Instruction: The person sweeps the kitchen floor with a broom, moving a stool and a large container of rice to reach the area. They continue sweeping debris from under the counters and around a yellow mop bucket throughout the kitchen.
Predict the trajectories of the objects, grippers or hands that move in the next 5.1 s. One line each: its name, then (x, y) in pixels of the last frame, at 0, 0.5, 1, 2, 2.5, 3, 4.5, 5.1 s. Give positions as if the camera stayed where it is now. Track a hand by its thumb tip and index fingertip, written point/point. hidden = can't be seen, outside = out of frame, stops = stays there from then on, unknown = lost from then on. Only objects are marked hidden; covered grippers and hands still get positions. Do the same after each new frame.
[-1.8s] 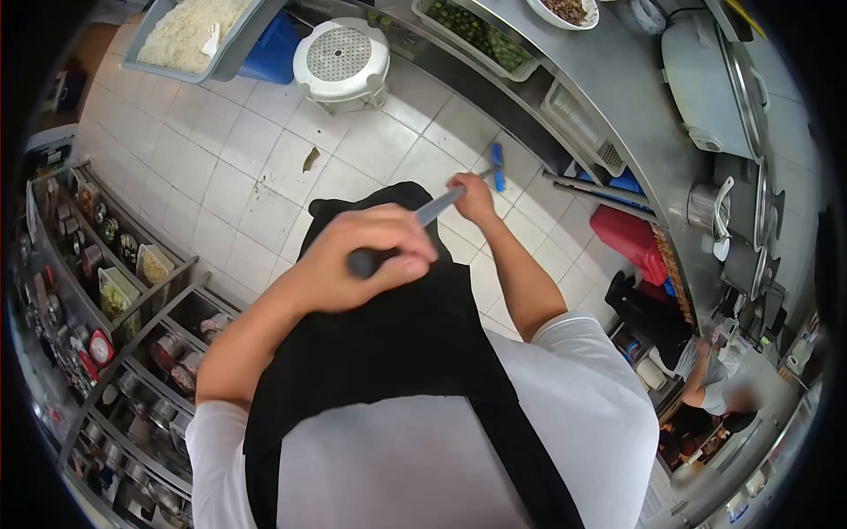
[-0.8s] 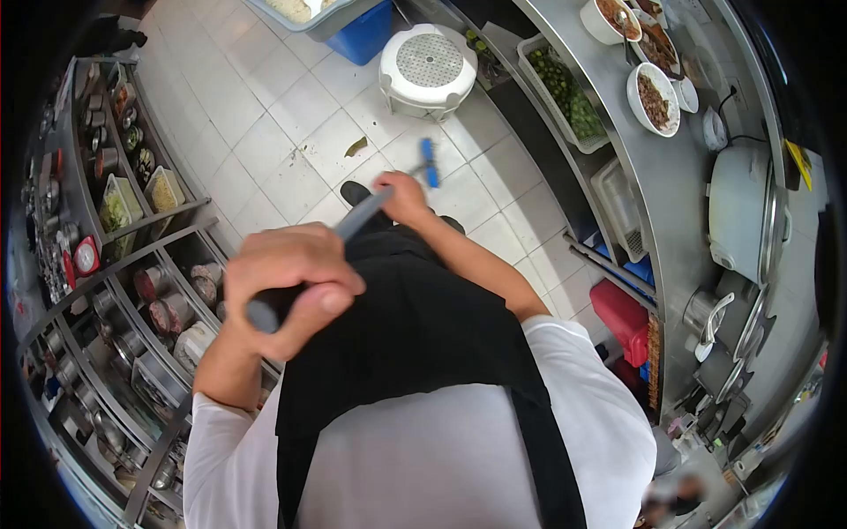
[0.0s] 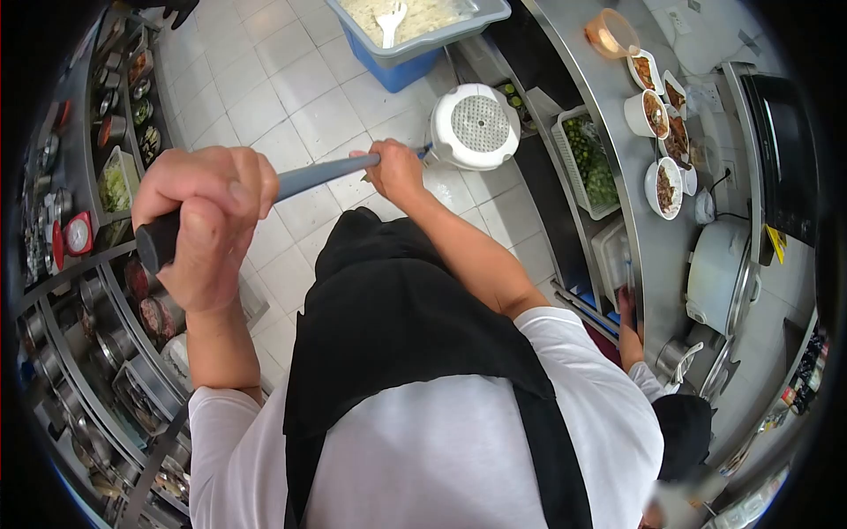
broom with grey handle and blue head: (341, 168) (320, 198) (353, 155) (451, 124) (459, 64) (418, 34) (343, 71) (338, 112)
round white plastic stool: (475, 127) (489, 181) (489, 181) (523, 203) stops
left hand: (186, 217)/(229, 207) (110, 163)/(143, 166) (226, 161)/(258, 164) (442, 89)/(446, 93) outside outside (271, 7)/(290, 18) (246, 99)/(260, 98)
right hand: (356, 155)/(374, 162) (340, 220)/(351, 215) (367, 166)/(374, 164) (459, 147)/(456, 144) (449, 116)/(442, 111) (408, 90)/(400, 89) (365, 103)/(356, 107) (376, 125)/(370, 126)

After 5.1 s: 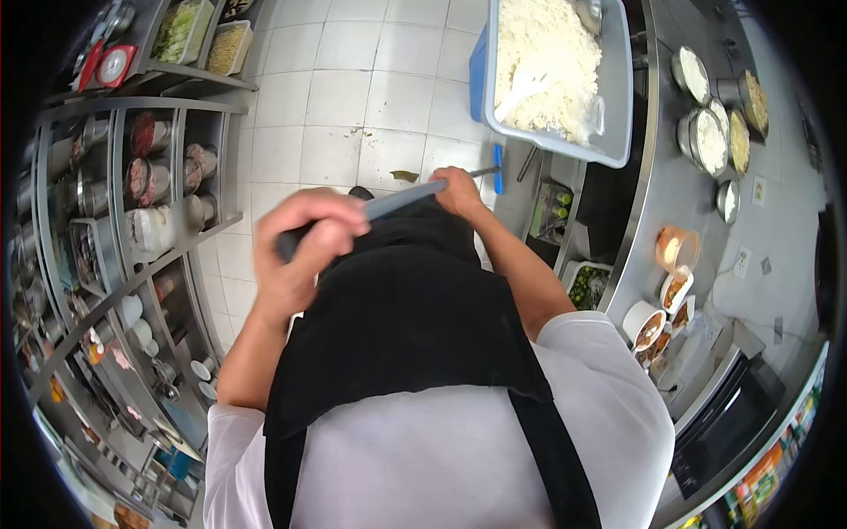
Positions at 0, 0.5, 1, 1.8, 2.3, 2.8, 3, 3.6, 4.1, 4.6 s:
broom with grey handle and blue head: (414, 193) (299, 187) (338, 209) (307, 152) (477, 82) (412, 156) (379, 200) (417, 58) (396, 80) (313, 97)
left hand: (339, 227)/(352, 221) (150, 308)/(172, 281) (247, 223)/(262, 214) (194, 167)/(211, 162) (411, 129)/(389, 80) (394, 189)/(388, 182) (378, 213)/(372, 212) (428, 72)/(428, 60) (421, 87)/(419, 79) (371, 82)/(369, 74)
right hand: (437, 188)/(431, 184) (338, 173)/(330, 170) (368, 208)/(367, 199) (342, 147)/(338, 142) (415, 82)/(411, 85) (440, 99)/(423, 107) (382, 175)/(376, 171) outside/(443, 4) outside (156, 62)/(208, 45)

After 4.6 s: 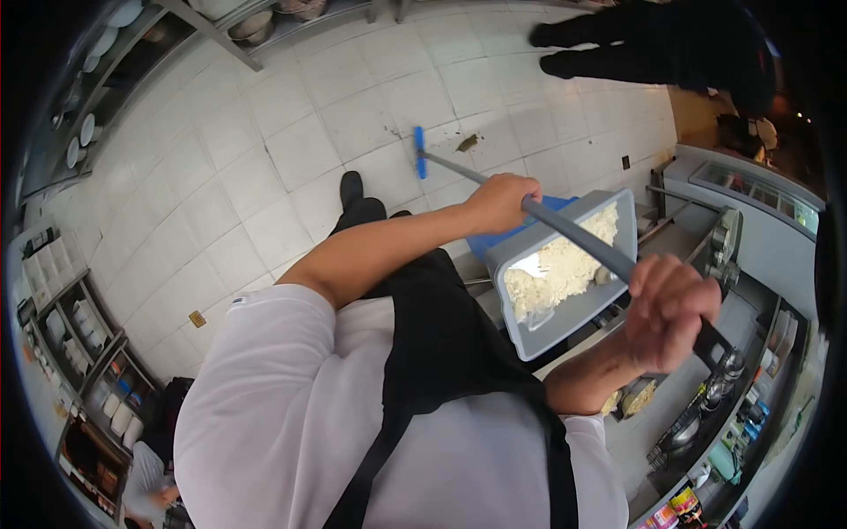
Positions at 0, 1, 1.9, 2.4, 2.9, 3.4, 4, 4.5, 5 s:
broom with grey handle and blue head: (548, 217) (491, 117) (568, 95) (594, 100) (626, 72) outside outside (577, 0) (652, 30)
left hand: (526, 205)/(533, 202) (486, 141)/(500, 138) (536, 114)/(545, 112) (555, 117)/(559, 115) (590, 103)/(598, 103) (421, 28)/(426, 27) (552, 36)/(564, 37) (542, 19)/(544, 19) (611, 45)/(618, 46)
right hand: (685, 317)/(672, 315) (605, 89)/(595, 109) (669, 86)/(664, 88) (694, 112)/(687, 112) (723, 67)/(716, 72) outside unknown

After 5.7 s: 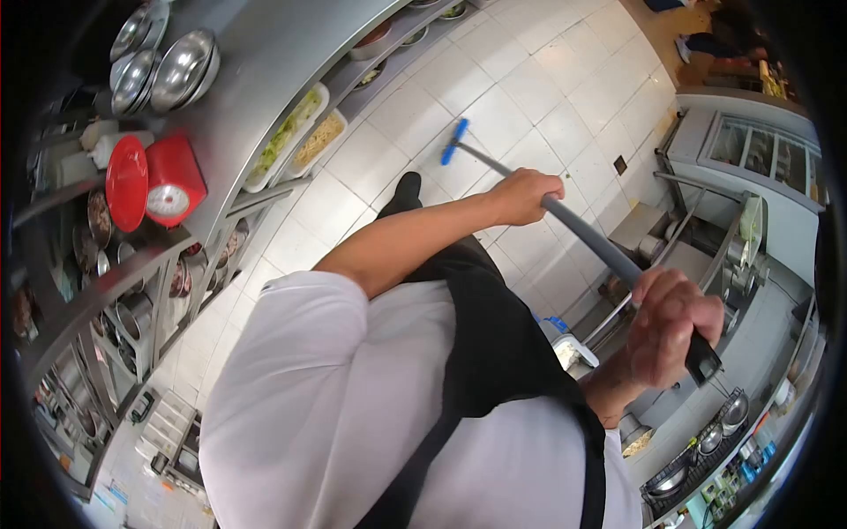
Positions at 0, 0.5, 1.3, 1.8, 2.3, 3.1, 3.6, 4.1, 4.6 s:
broom with grey handle and blue head: (564, 214) (483, 122) (593, 76) (677, 86) (648, 23) (664, 7) (657, 0) outside outside
left hand: (540, 198)/(556, 194) (456, 119)/(455, 118) (546, 77)/(545, 77) (630, 90)/(636, 89) (618, 34)/(620, 34) (637, 26)/(641, 27) (626, 6)/(627, 7) (662, 10)/(662, 9) outside
right hand: (681, 333)/(677, 317) (573, 115)/(567, 115) (671, 80)/(668, 81) (758, 114)/(753, 111) (710, 25)/(709, 26) unknown

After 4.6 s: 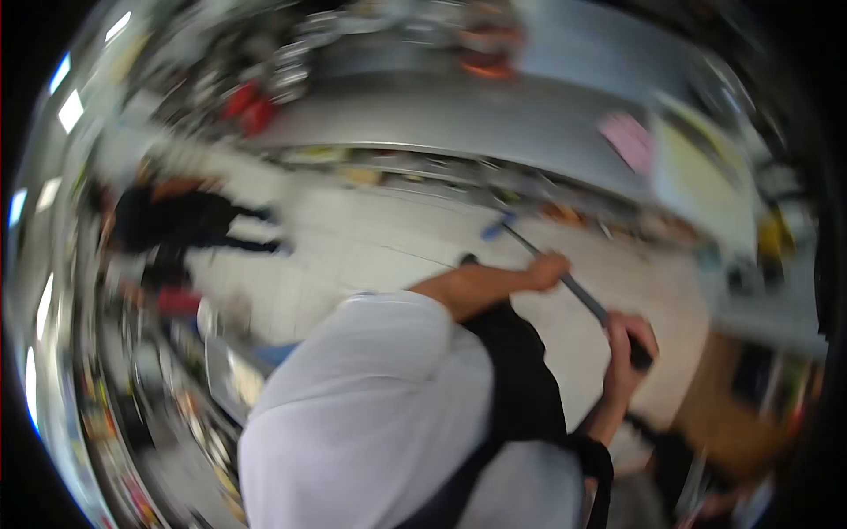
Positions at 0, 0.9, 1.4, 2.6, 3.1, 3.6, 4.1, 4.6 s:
broom with grey handle and blue head: (576, 288) (676, 338) (705, 340) (718, 399) (719, 408) (727, 441) (701, 456) (719, 392)
left hand: (556, 277)/(562, 275) (657, 324)/(659, 329) (678, 326)/(681, 332) (696, 381)/(698, 386) (697, 384)/(699, 386) (700, 425)/(702, 428) (678, 446)/(681, 445) (711, 389)/(719, 375)
right hand: (614, 325)/(613, 323) (706, 385)/(702, 386) (743, 390)/(739, 391) (739, 443)/(736, 442) (736, 459)/(736, 457) unknown

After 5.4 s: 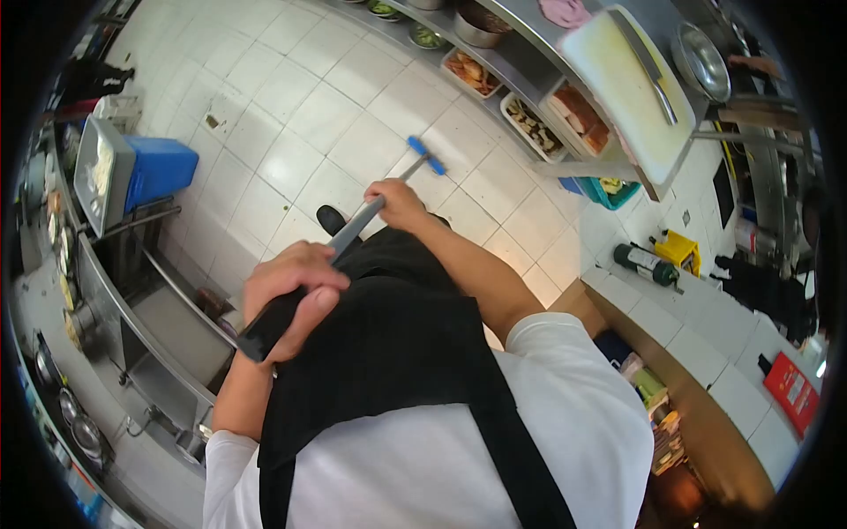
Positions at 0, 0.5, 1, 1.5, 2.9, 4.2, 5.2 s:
broom with grey handle and blue head: (361, 220) (347, 210) (200, 244) (157, 266) (203, 61) (127, 129) (122, 90)
left hand: (342, 296)/(341, 287) (285, 288)/(286, 280) (110, 346)/(126, 327) (92, 323)/(104, 317) (128, 62)/(136, 58) (72, 145)/(72, 143) (83, 104)/(84, 104)
right hand: (375, 204)/(370, 198) (372, 186)/(374, 185) (259, 227)/(256, 224) (204, 248)/(204, 247) (260, 71)/(261, 72) (173, 122)/(171, 124) (153, 83)/(154, 80)

